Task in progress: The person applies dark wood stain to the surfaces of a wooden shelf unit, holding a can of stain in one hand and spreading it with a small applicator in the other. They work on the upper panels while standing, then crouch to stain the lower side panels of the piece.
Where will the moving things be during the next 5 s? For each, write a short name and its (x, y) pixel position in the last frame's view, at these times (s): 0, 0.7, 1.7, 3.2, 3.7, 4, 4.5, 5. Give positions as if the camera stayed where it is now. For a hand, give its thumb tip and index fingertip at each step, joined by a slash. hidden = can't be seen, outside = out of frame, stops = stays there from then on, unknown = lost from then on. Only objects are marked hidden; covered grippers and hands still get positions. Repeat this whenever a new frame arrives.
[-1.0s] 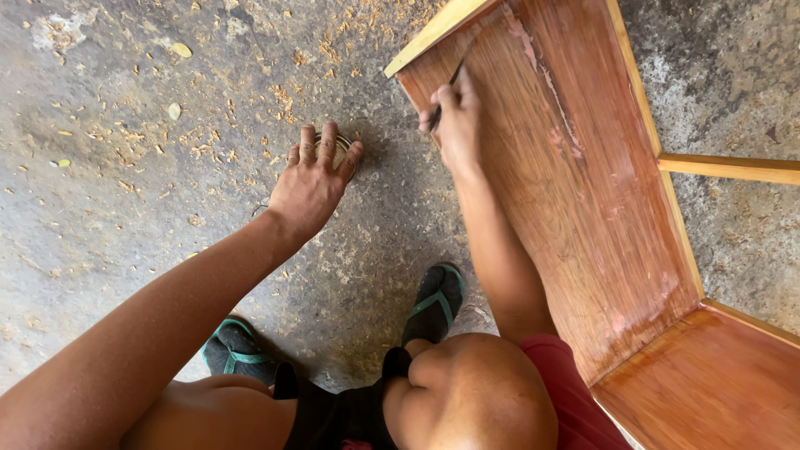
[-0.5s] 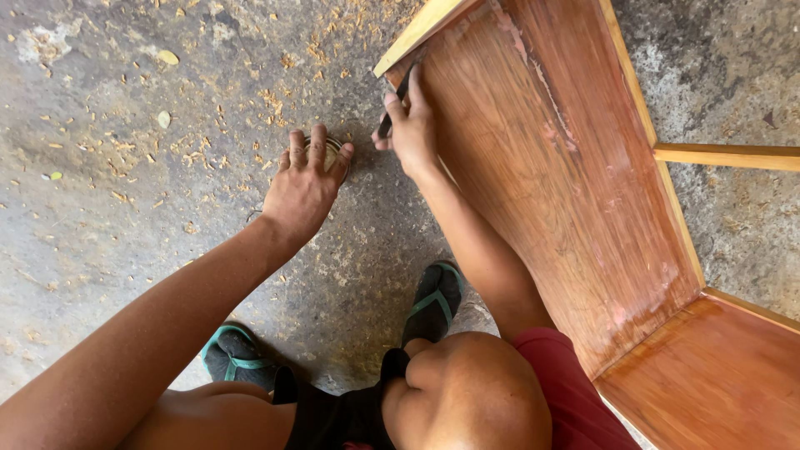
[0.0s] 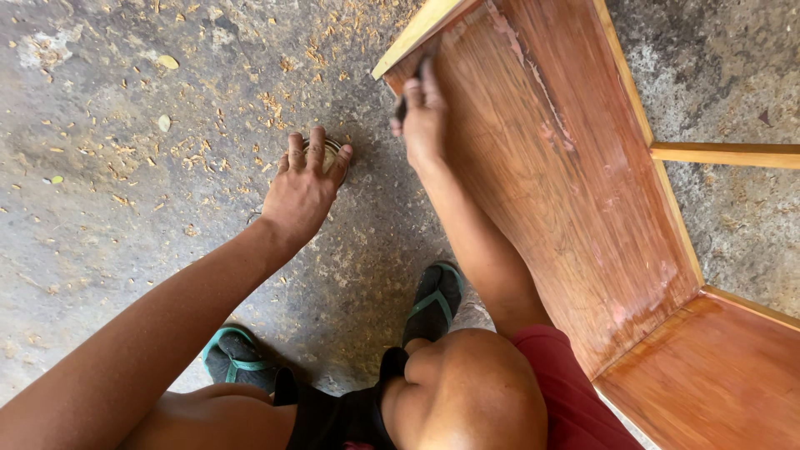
small dark-handled applicator blade: (411, 87) (434, 64) (402, 114) (497, 95) (512, 27) (448, 85) (484, 47) (444, 158)
left hand: (311, 185)/(348, 144) (307, 183)/(349, 144) (311, 183)/(348, 144) (305, 183)/(349, 145) (300, 180)/(348, 145) (313, 187)/(348, 147) (325, 190)/(349, 144) (320, 188)/(328, 134)
right hand: (411, 82)/(424, 55) (430, 67)/(437, 43) (403, 116)/(410, 91) (480, 110)/(498, 86) (514, 36)/(507, 27) (453, 106)/(451, 90) (485, 69)/(487, 38) (452, 182)/(450, 167)

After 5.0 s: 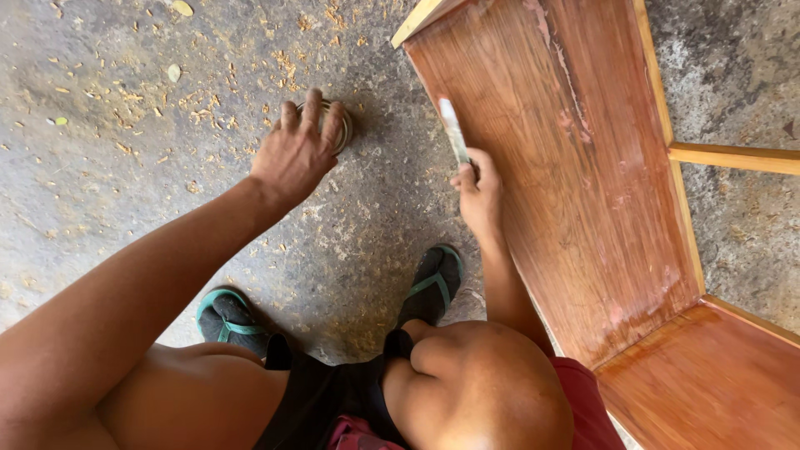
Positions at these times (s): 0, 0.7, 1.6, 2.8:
small dark-handled applicator blade: (456, 140) (467, 87) (460, 94) (474, 97)
left hand: (328, 157)/(341, 101) (322, 163)/(334, 108) (301, 152)/(334, 112) (301, 153)/(333, 112)
right hand: (462, 165)/(462, 149) (478, 108)/(474, 87) (467, 120)/(463, 91) (481, 121)/(475, 96)

